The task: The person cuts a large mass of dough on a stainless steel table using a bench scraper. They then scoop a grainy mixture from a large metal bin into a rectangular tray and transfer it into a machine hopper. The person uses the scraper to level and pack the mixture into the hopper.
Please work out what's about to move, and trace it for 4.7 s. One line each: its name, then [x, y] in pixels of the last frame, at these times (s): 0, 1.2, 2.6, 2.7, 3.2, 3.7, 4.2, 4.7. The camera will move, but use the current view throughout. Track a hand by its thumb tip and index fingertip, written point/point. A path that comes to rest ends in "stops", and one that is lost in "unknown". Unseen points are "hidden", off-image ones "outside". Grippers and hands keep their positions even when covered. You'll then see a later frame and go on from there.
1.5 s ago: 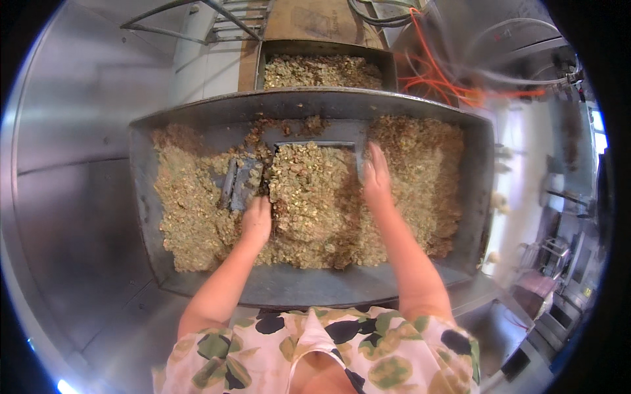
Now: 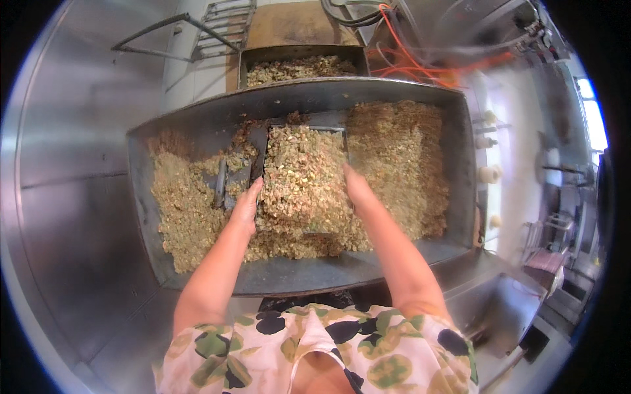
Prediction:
rectangular metal scoop tray: [306, 179] [501, 390] outside outside [538, 353] [393, 289] [278, 282] [421, 249]
left hand: [261, 178]/[263, 185] [527, 376]/[520, 368] outside outside/[521, 393] [546, 352]/[545, 341] [353, 295]/[351, 264] [264, 272]/[261, 244] [225, 193]/[219, 188]
right hand: [344, 162]/[342, 169] outside/[493, 392] outside outside outside outside [320, 277]/[327, 248] [440, 256]/[465, 237]

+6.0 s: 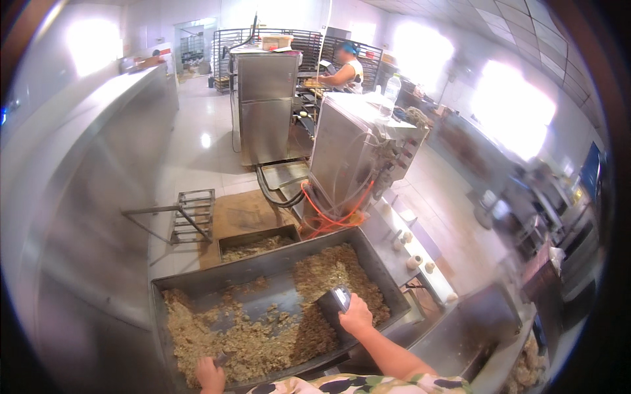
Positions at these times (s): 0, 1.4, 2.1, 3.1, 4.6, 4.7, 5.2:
rectangular metal scoop tray: [335, 311] [329, 317] [334, 315] [331, 315] [318, 318] [310, 323] [300, 334]
metal bench scraper: [219, 361] [223, 364] [223, 363] [225, 361] [211, 358] [209, 358] [178, 359]
left hand: [216, 366]/[214, 362] [216, 366]/[212, 362] [215, 373]/[209, 360] [214, 373]/[213, 369] [209, 370]/[203, 366] [208, 368]/[202, 365] [182, 365]/[176, 367]
right hand: [340, 312]/[352, 299] [335, 319]/[351, 299] [339, 320]/[352, 306] [339, 318]/[353, 302] [332, 303]/[331, 291] [324, 311]/[323, 300] [316, 325]/[320, 320]

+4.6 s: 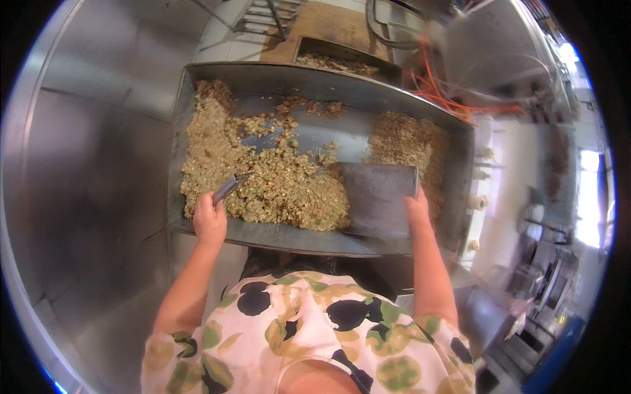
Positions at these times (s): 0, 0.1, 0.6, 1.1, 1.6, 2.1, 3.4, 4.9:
rectangular metal scoop tray: [379, 200] [367, 198] [345, 200] [341, 197] [342, 195] [335, 194] [339, 191] [350, 219]
metal bench scraper: [230, 187] [229, 186] [185, 174] [193, 167] [198, 168] [246, 165] [294, 167] hidden
left hand: [220, 204]/[214, 196] [219, 202]/[213, 194] [186, 187]/[177, 187] [190, 187]/[186, 184] [200, 184]/[197, 177] [246, 181]/[243, 174] [311, 194]/[301, 186] [354, 175]/[349, 163]
right hand: [407, 197]/[412, 182] [393, 199]/[397, 184] [370, 204]/[375, 199] [371, 205]/[375, 207] [369, 204]/[373, 207] [368, 200]/[371, 203] [370, 206]/[370, 206] [389, 227]/[381, 194]

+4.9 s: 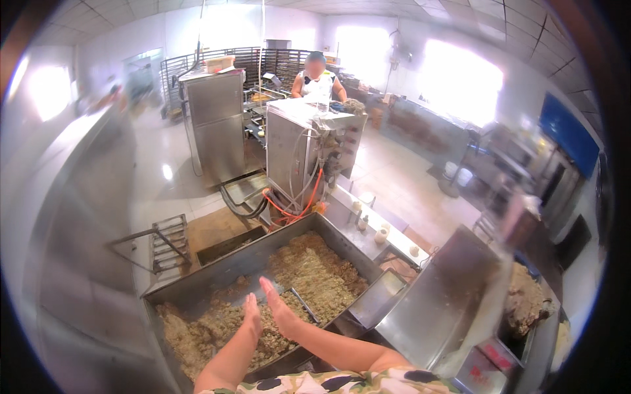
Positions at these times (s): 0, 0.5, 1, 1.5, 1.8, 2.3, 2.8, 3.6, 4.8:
left hand: [256, 294]/[254, 293] [277, 302]/[271, 286] [281, 292]/[287, 281] [265, 335]/[254, 324] [276, 345]/[267, 337] [272, 346]/[274, 345] [269, 346]/[270, 347] stops
right hand: [270, 293]/[259, 287] [279, 285]/[264, 287] [301, 287]/[285, 293] [378, 287]/[376, 271] [492, 298]/[505, 284] [505, 312]/[516, 304] [500, 319]/[509, 311] [496, 321]/[509, 310] [499, 329]/[513, 317]

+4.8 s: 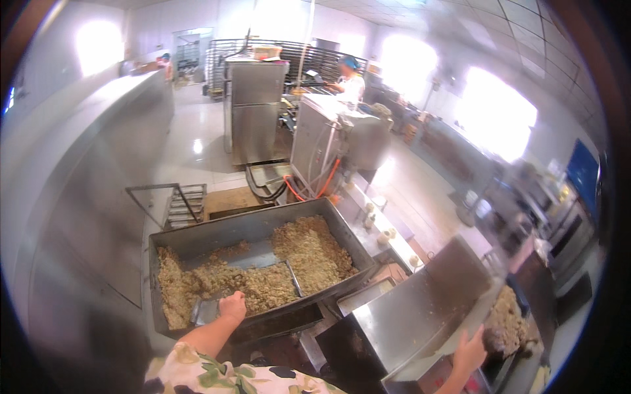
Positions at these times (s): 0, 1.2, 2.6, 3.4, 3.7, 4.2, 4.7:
left hand: [241, 301]/[242, 297] [297, 313]/[294, 295] [442, 303]/[442, 302] [416, 264]/[412, 261] [409, 265]/[409, 262] [369, 293]/[361, 295] [443, 273]/[436, 283]
right hand: [465, 335]/[483, 327] [492, 336]/[504, 327] [489, 328]/[495, 324] [491, 329]/[496, 325] [495, 326]/[499, 324] [496, 337]/[499, 335] [497, 343]/[500, 341]

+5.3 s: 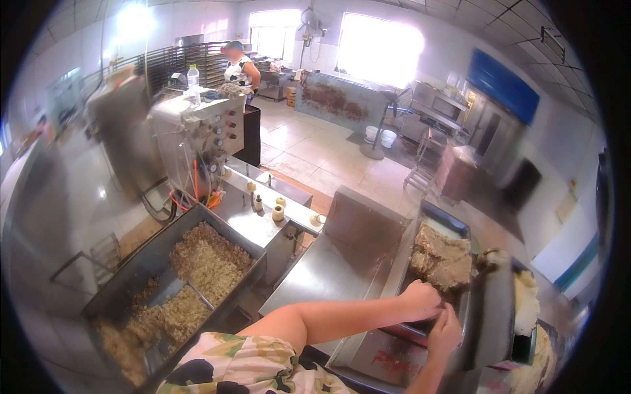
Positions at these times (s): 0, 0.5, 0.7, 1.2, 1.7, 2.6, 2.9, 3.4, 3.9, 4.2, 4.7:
left hand: [434, 313]/[428, 308] [434, 306]/[432, 303] [434, 308]/[430, 305] [436, 302]/[435, 299] [436, 294]/[430, 291] [444, 226]/[427, 221] [449, 250]/[429, 243] [426, 310]/[428, 308] [432, 304]/[432, 302] [435, 308]/[440, 304] [436, 278]/[450, 275]
right hand: [445, 313]/[450, 303] [440, 310]/[443, 305] [441, 310]/[443, 306] [441, 314]/[442, 310] [436, 302]/[438, 300] [436, 299]/[441, 297] [437, 303]/[441, 301] [445, 311]/[446, 310] [444, 311]/[446, 309] [443, 317]/[445, 314] [442, 303]/[443, 306]

